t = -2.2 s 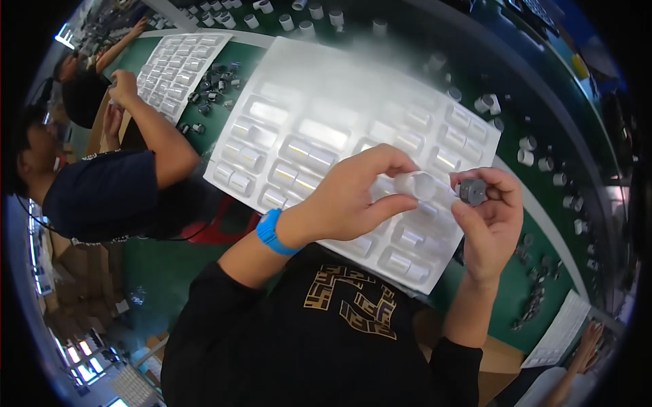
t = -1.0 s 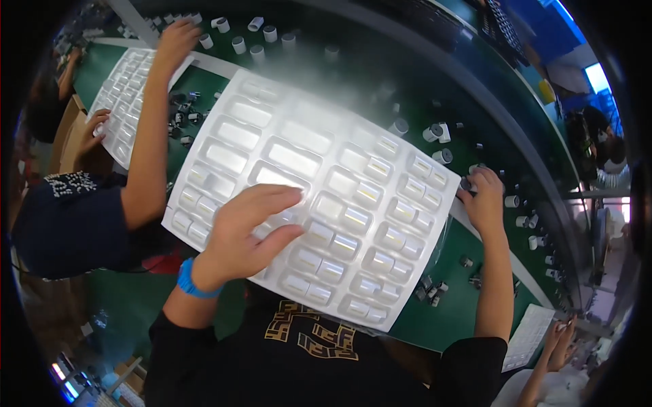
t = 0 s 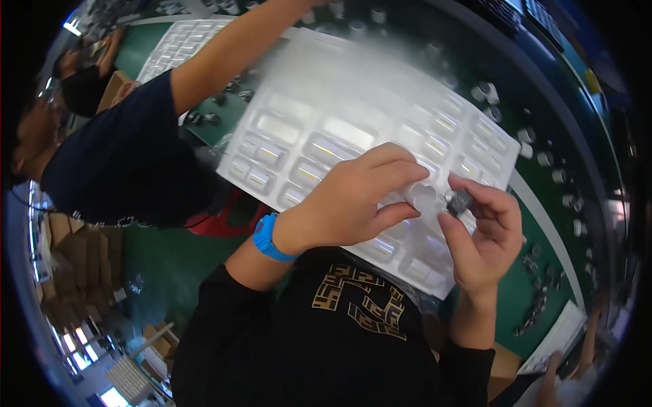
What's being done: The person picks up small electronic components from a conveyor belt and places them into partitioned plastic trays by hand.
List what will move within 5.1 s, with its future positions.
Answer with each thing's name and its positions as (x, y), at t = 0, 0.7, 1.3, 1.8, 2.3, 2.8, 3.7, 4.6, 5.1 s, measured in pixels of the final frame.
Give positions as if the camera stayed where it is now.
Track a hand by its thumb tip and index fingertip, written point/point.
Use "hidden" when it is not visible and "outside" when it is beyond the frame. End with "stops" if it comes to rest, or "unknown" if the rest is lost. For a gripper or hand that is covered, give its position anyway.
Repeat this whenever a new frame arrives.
white plastic tube: (421, 195) (440, 219) (546, 178) hidden hidden hidden hidden hidden hidden
gray electronic cap: (459, 202) (446, 221) (554, 182) hidden hidden hidden hidden hidden hidden
white plastic tube: (269, 155) (269, 155) (269, 155) (269, 155) (351, 181) (453, 220) (460, 259) hidden hidden
gray electronic cap: hidden hidden hidden hidden (448, 43) (489, 227) (469, 251) hidden hidden
white plastic tube: (251, 146) (251, 146) (251, 146) (251, 146) (251, 146) (251, 146) (251, 146) (263, 160) (384, 170)
left hand: (403, 210)/(421, 169) (423, 230)/(445, 202) (400, 179)/(406, 139) (257, 133)/(263, 113) (281, 176)/(286, 146) (441, 234)/(459, 199) (446, 258)/(473, 236) (249, 174)/(263, 145) (384, 196)/(390, 155)
right hand: (446, 222)/(469, 186) (436, 238)/(456, 213) (544, 185)/(553, 180) (459, 58)/(469, 52) (447, 53)/(451, 41) (473, 246)/(500, 195) (450, 266)/(476, 247) (514, 90)/(516, 77) (506, 126)/(512, 99)

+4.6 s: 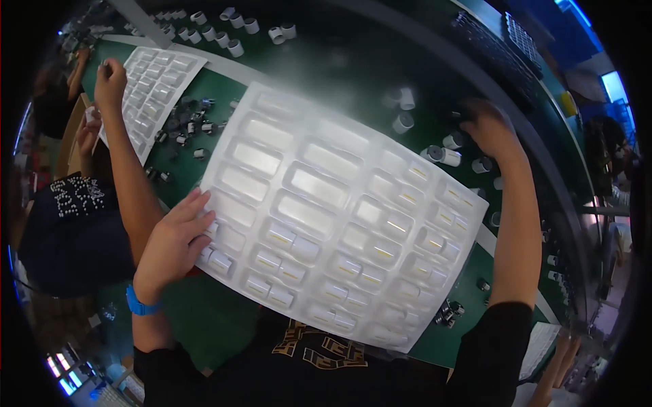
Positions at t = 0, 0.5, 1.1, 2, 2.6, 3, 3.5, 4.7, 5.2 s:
white plastic tube: (211, 228) (312, 260) (393, 329) (498, 226) hidden hidden hidden hidden hidden
gray electronic cap: hidden (463, 174) (412, 327) (510, 228) hidden hidden hidden hidden hidden
white plastic tube: (220, 261) (220, 261) (220, 261) (220, 261) (242, 269) (383, 298) (428, 335) (505, 231) hidden
gray electronic cap: hidden hidden hidden hidden hidden (492, 284) (442, 337) (508, 239) hidden
white plastic tube: (205, 253) (205, 253) (205, 253) (205, 253) (205, 253) (205, 253) (205, 253) (205, 253) (260, 280)
left hand: (201, 241)/(209, 214) (318, 274)/(319, 241) (385, 329)/(408, 309) (210, 236)/(210, 215) (230, 278)/(239, 257) (383, 309)/(402, 280) (423, 340)/(444, 327) (328, 270)/(333, 234) (287, 263)/(287, 232)
right hand: (470, 122)/(473, 107) (451, 187)/(462, 153) (398, 342)/(421, 319) (502, 228)/(516, 215) (490, 141)/(490, 128) (481, 295)/(503, 264) (429, 348)/(451, 329) (499, 238)/(513, 224) (505, 178)/(508, 160)

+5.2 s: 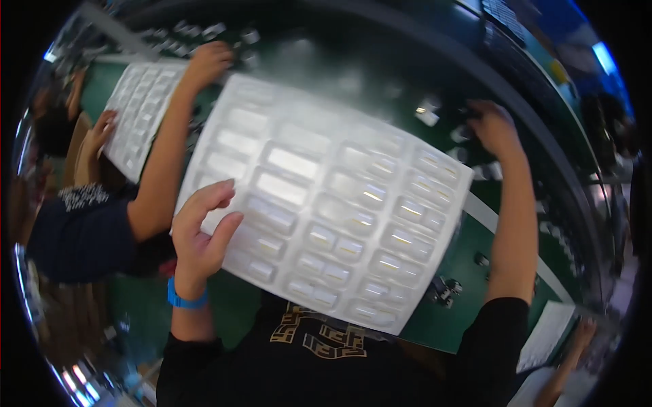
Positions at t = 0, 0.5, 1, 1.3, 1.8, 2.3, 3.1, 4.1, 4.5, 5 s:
white plastic tube: (231, 235) (288, 254) (366, 275) (390, 298) (382, 290) (378, 293) (517, 198) hidden hidden hidden
gray electronic cap: hidden hidden (426, 285) (416, 296) (404, 287) (398, 290) (527, 203) hidden hidden hidden
white plastic tube: (268, 197) (268, 197) (268, 197) (268, 197) (268, 197) (268, 197) hidden (326, 210) (391, 269) (386, 282)
gray electronic cap: hidden hidden hidden hidden hidden hidden hidden (489, 109) (450, 283) (410, 294)
left hand: (237, 213)/(231, 184) (204, 229)/(205, 214) (357, 283)/(371, 252) (375, 300)/(397, 277) (370, 292)/(389, 269) (370, 300)/(391, 274) (281, 217)/(299, 183) (319, 237)/(321, 198) (381, 291)/(401, 264) (378, 304)/(399, 285)
right hand: (475, 119)/(475, 101) (491, 114)/(493, 98) (410, 304)/(437, 266) (396, 306)/(424, 285) (395, 298)/(413, 279) (391, 302)/(405, 279) (519, 211)/(529, 197) (482, 120)/(486, 99) (435, 297)/(458, 265) (398, 308)/(424, 282)

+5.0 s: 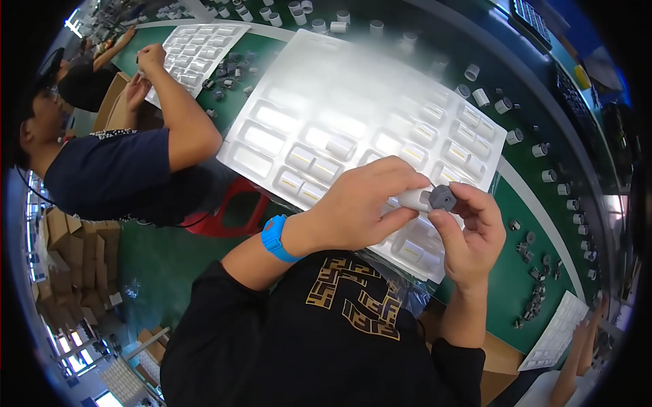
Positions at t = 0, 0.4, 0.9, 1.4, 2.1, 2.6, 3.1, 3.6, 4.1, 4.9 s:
white plastic tube: (415, 197) (425, 197) (420, 210) (445, 203) hidden hidden hidden hidden hidden hidden
gray electronic cap: (441, 198) (440, 197) (437, 215) (459, 205) hidden hidden hidden hidden hidden hidden
white plastic tube: hidden hidden hidden hidden hidden hidden (328, 45) (414, 184) (410, 195) (421, 196)
gray electronic cap: hidden hidden hidden hidden hidden (520, 92) (526, 196) (445, 187) (430, 202) (434, 200)
left hand: (410, 215)/(429, 185) (403, 203)/(427, 185) (405, 215)/(433, 194) (437, 223)/(457, 188) (266, 110)/(271, 90) (320, 65)/(334, 43) (329, 54)/(336, 35) (410, 206)/(423, 168) (404, 185)/(425, 184) (421, 189)/(436, 184)
right hand: (430, 218)/(452, 183) (429, 213)/(442, 181) (433, 230)/(441, 194) (448, 224)/(460, 183) (513, 103)/(515, 86) (516, 95)/(518, 87) (527, 210)/(531, 173) (435, 207)/(453, 170) (433, 215)/(434, 184) (444, 213)/(452, 180)

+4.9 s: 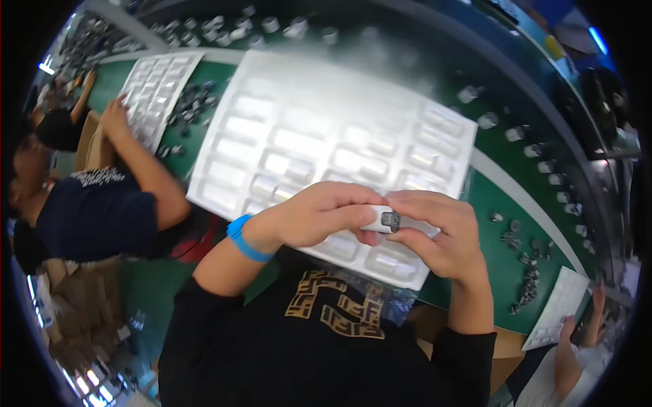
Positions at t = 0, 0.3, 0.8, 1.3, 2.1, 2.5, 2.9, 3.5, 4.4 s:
white plastic tube: (377, 219) (502, 153) hidden hidden hidden hidden hidden hidden hidden
gray electronic cap: (392, 220) (512, 155) hidden hidden hidden hidden hidden hidden hidden
white plastic tube: hidden hidden hidden (358, 142) (401, 242) (412, 238) (474, 190) hidden hidden
gray electronic cap: hidden hidden hidden (504, 117) (424, 243) (429, 243) (487, 195) hidden hidden
white plastic tube: hidden hidden hidden hidden hidden hidden hidden (405, 86) (423, 197)
left hand: (375, 214)/(393, 202) (268, 81)/(282, 56) (269, 71)/(275, 55) (356, 162)/(360, 122) (395, 242)/(416, 232) (401, 242)/(422, 226) (430, 185)/(437, 155) (394, 104)/(400, 78) (413, 221)/(430, 182)
right hand: (406, 230)/(410, 197) (508, 160)/(513, 144) (488, 98)/(480, 75) (494, 129)/(497, 108) (422, 260)/(432, 228) (425, 256)/(434, 228) (489, 208)/(501, 185) (488, 76)/(502, 67) (489, 237)/(519, 196)

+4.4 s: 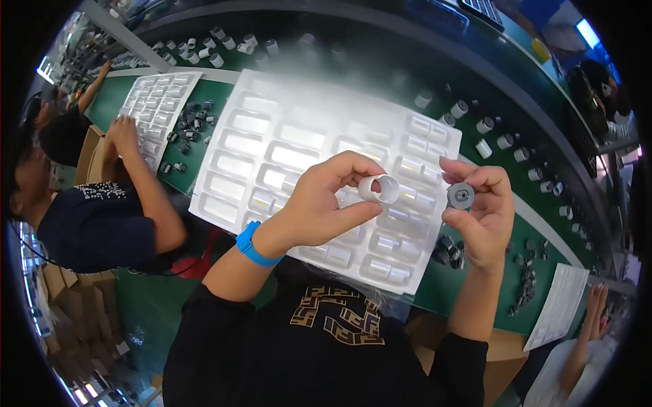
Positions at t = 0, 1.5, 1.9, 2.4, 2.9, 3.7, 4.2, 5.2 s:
white plastic tube: (379, 189) (400, 237) (490, 142) hidden hidden hidden hidden hidden
gray electronic cap: (461, 196) (415, 240) (500, 142) hidden hidden hidden hidden hidden
white plastic tube: (292, 186) (292, 186) (292, 186) (292, 186) (323, 201) (396, 233) (394, 230) (498, 158)
gray electronic cap: hidden hidden hidden (497, 225) (507, 233) (431, 228) (413, 234) (508, 160)
left hand: (373, 212)/(382, 175) (392, 248)/(410, 222) (342, 172)/(336, 140) (251, 196)/(260, 174) (323, 218)/(329, 186) (397, 249)/(405, 218) (387, 241)/(402, 210) (378, 198)/(383, 156)
right hand: (443, 216)/(467, 176) (414, 252)/(421, 224) (493, 149)/(498, 135) (499, 232)/(500, 207) (491, 235)/(500, 216) (423, 248)/(434, 218) (410, 247)/(424, 221) (500, 171)/(506, 156)

